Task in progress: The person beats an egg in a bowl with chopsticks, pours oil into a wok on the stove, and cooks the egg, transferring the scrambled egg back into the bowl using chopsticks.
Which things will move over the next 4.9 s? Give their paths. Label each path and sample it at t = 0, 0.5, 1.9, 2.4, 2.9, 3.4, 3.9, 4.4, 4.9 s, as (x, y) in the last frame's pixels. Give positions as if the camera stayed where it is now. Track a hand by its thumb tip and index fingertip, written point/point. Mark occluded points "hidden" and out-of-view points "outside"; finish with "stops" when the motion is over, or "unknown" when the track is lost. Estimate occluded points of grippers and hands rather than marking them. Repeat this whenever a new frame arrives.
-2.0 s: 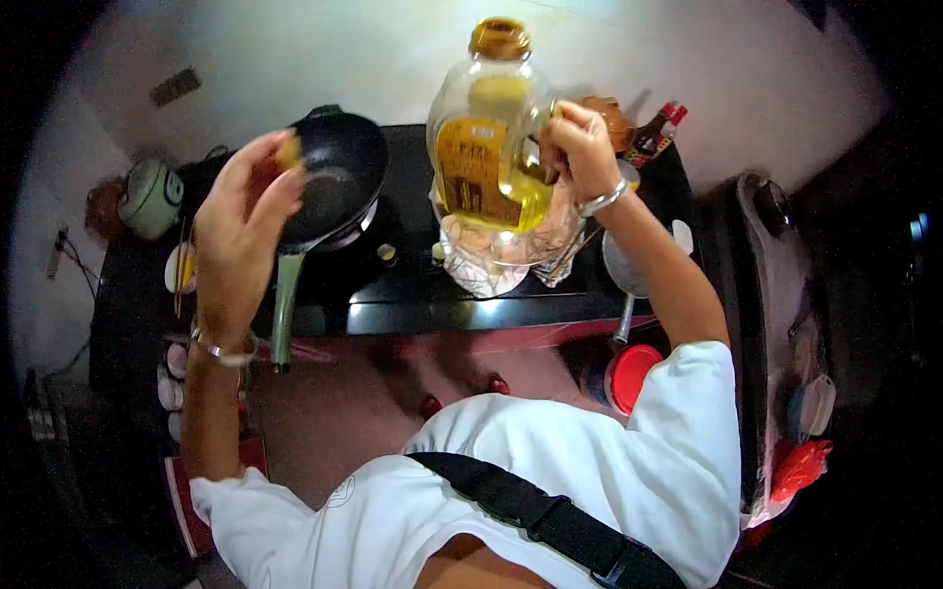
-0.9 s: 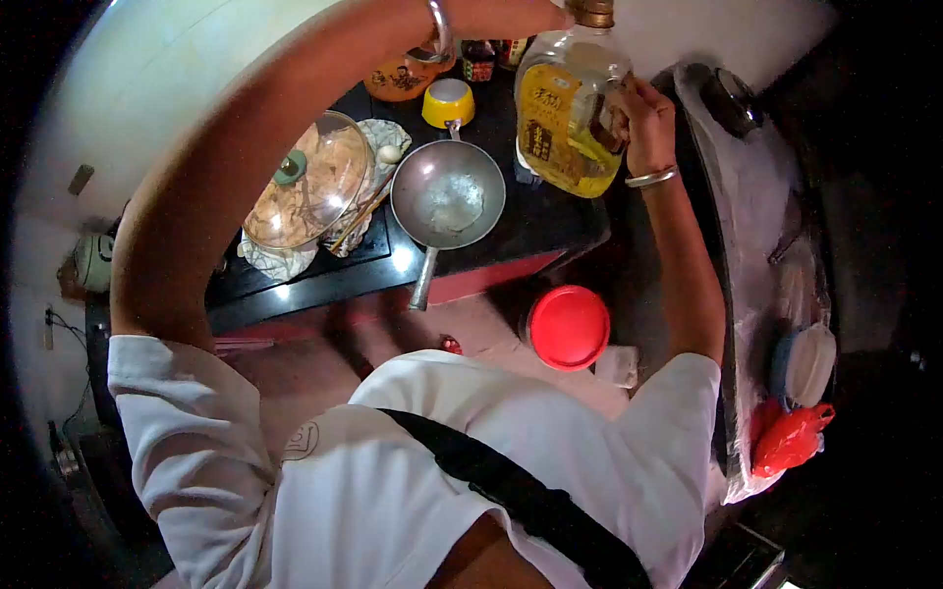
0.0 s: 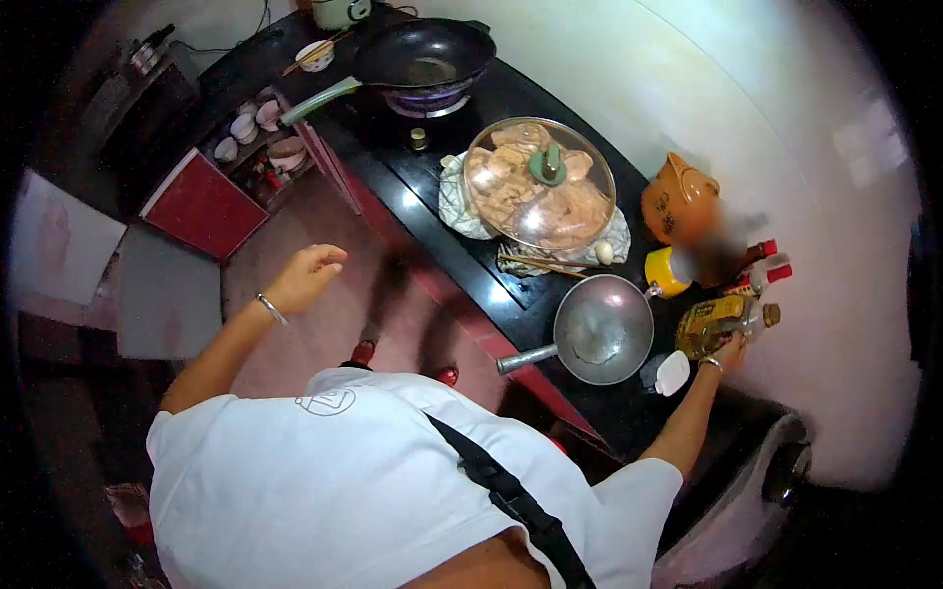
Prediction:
black wok with green handle: (424, 56) (424, 56) (390, 32) (371, 26) (367, 33) (393, 41) (399, 48) (411, 51) (421, 54)
left hand: (339, 270)/(344, 259) (286, 268)/(290, 263) (235, 167)/(241, 167) (237, 146)/(243, 145) (246, 144)/(253, 142) (252, 121)/(257, 123) (255, 95)/(261, 97) (257, 82)/(263, 85) (281, 61)/(284, 68)
right hand: (736, 333)/(734, 335) (732, 352)/(743, 355) (300, 73)/(302, 79) (272, 87)/(277, 89) (270, 83)/(271, 81) (290, 97)/(293, 97) (297, 97)/(298, 97) (307, 102)/(308, 103) (324, 87)/(335, 96)

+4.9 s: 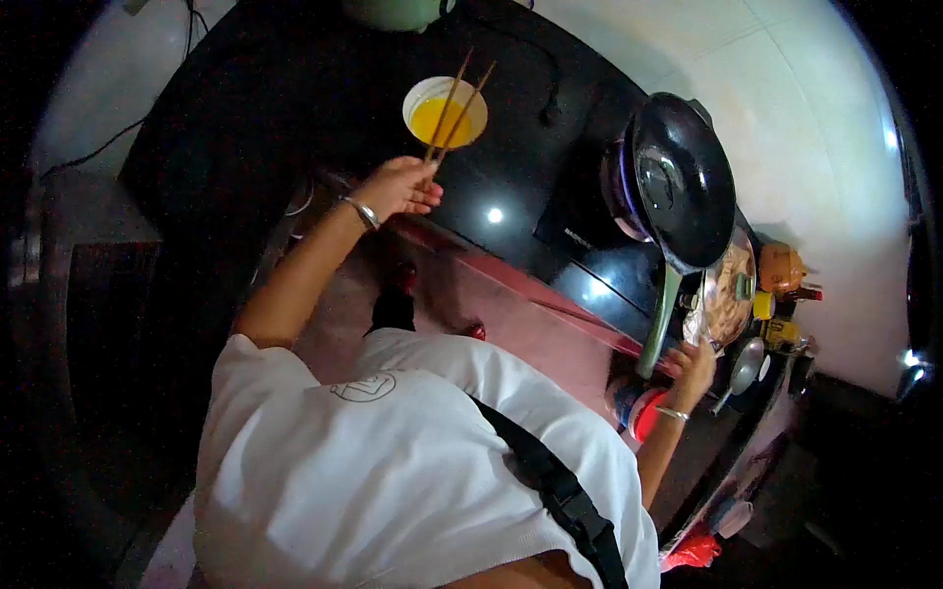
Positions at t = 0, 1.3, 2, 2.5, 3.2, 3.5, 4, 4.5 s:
small white bowl: (445, 113) (445, 118) (481, 116) (535, 123) (583, 153) (598, 153) (610, 159) (618, 167)
pair of wooden chopsticks: (458, 109) (499, 156) (553, 173) (631, 211) (636, 225) (647, 226) (670, 258) (681, 231)
left hand: (431, 164)/(432, 173) (422, 126)/(423, 114) (447, 105)/(448, 98) (509, 102)/(507, 97) (569, 127)/(562, 120) (586, 129)/(577, 120) (603, 140)/(594, 130) (609, 142)/(599, 133)
right hand: (700, 339)/(693, 332) (479, 131)/(482, 125) (586, 124)/(574, 131) (683, 176)/(660, 182) (716, 219)/(695, 221) (722, 227)/(700, 228) (736, 250)/(716, 248) (742, 239)/(723, 236)

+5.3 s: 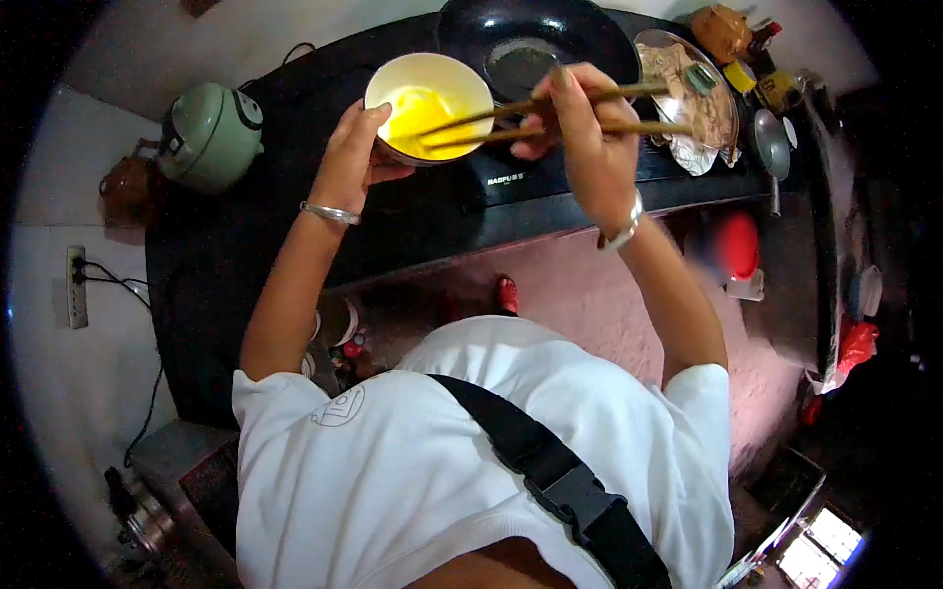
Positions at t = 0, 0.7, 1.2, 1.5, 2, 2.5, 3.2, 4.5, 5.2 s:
small white bowl: (429, 107) (500, 23) outside outside outside outside outside outside outside
pair of wooden chopsticks: (551, 119) (612, 30) (629, 29) (632, 27) (648, 27) (671, 40) (672, 45) (678, 43) (666, 42)
left hand: (383, 106)/(392, 101) outside outside outside outside outside outside outside outside
right hand: (569, 73)/(551, 90) (640, 6)/(613, 14) (635, 9)/(619, 9) (644, 9)/(622, 9) (658, 8)/(639, 10) (683, 22)/(662, 23) (687, 30)/(671, 35) (691, 29)/(674, 34) (678, 26)/(662, 25)

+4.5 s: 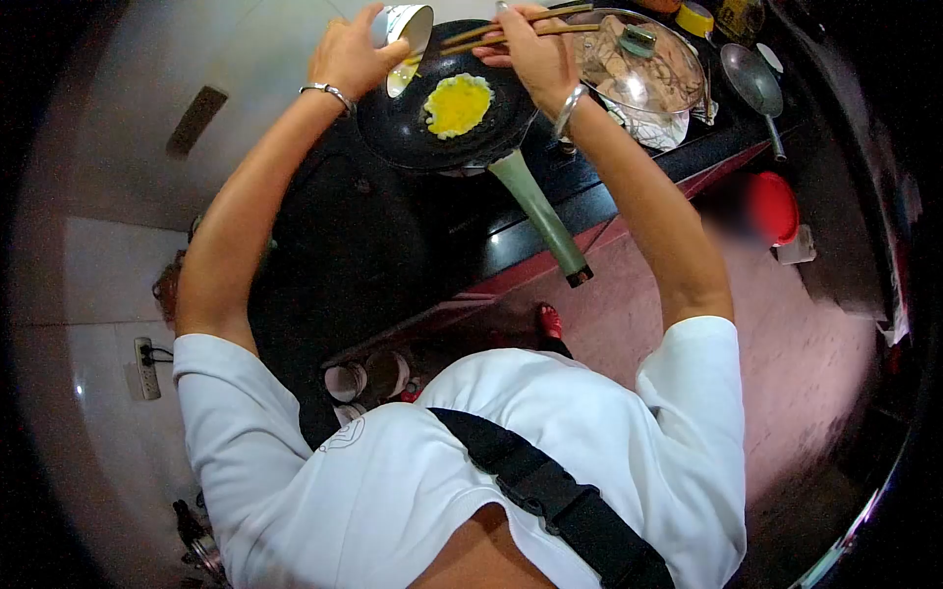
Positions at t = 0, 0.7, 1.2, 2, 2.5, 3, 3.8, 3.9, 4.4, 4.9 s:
small white bowl: (404, 46) (406, 45) (402, 45) (296, 272) (305, 318) (307, 316) (310, 307) stops
pair of wooden chopsticks: (501, 35) (488, 43) (490, 43) (455, 58) (417, 93) (482, 39) (492, 15) (482, 19) (499, 30) (484, 56)
left hand: (402, 41)/(384, 6) (398, 40)/(381, 6) (395, 38)/(374, 5) (264, 283)/(273, 276) (277, 333)/(286, 324) (277, 330)/(288, 320) (281, 319)/(289, 311) stops
right hand: (503, 11)/(492, 29) (485, 19)/(477, 28) (478, 22)/(469, 37) (437, 52)/(442, 53) (399, 91)/(410, 90) (453, 43)/(468, 50) (473, 14)/(479, 16) (464, 18)/(469, 19) (474, 34)/(471, 37) (468, 35)/(477, 51)

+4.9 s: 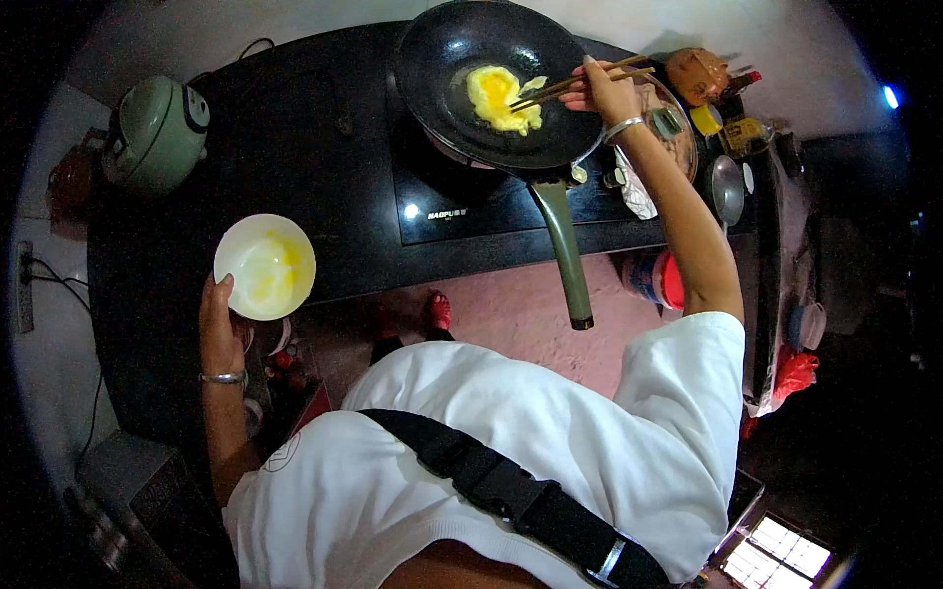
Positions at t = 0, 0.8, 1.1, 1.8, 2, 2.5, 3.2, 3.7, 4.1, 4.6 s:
pair of wooden chopsticks: (582, 82) (572, 47) (609, 51) (625, 112) (543, 96) (540, 76) (599, 52) (586, 55) (569, 61) (564, 68)
yellow scrambled egg: (501, 99) (469, 95) (484, 92) (487, 102) (482, 97) (475, 98) (485, 96) (500, 90) (499, 92) (504, 98)
right hand: (586, 57)/(576, 72) (611, 37)/(588, 41) (658, 46)/(630, 46) (634, 92)/(616, 91) (544, 72)/(532, 79) (570, 54)/(548, 62) (599, 35)/(587, 38) (572, 42)/(569, 42) (563, 49)/(565, 49) (556, 57)/(557, 60)

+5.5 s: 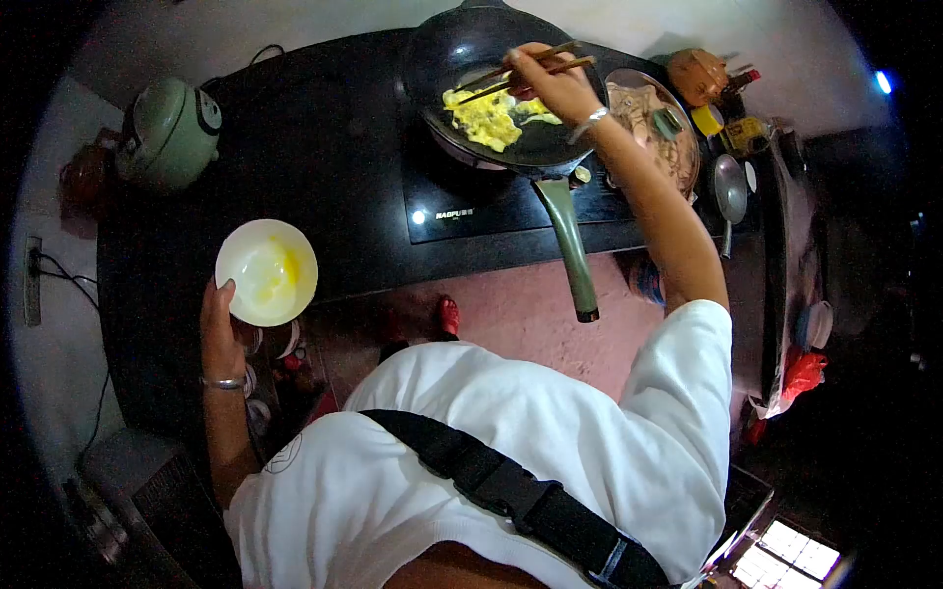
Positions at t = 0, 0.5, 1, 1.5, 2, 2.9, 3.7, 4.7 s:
small white bowl: (267, 272) (268, 271) (268, 270) (267, 269) (266, 269) (265, 267) (255, 256) (258, 259)
pair of wooden chopsticks: (523, 72) (604, 82) (527, 79) (613, 98) (574, 74) (556, 74) (523, 79) (569, 79)
yellow scrambled egg: (489, 115) (508, 104) (480, 103) (494, 102) (488, 101) (502, 90) (487, 99) (486, 100)
right hand: (514, 56)/(509, 63) (600, 60)/(596, 70) (527, 59)/(523, 63) (602, 76)/(598, 89) (582, 53)/(569, 63) (554, 57)/(550, 60) (521, 58)/(515, 65) (562, 63)/(563, 70)

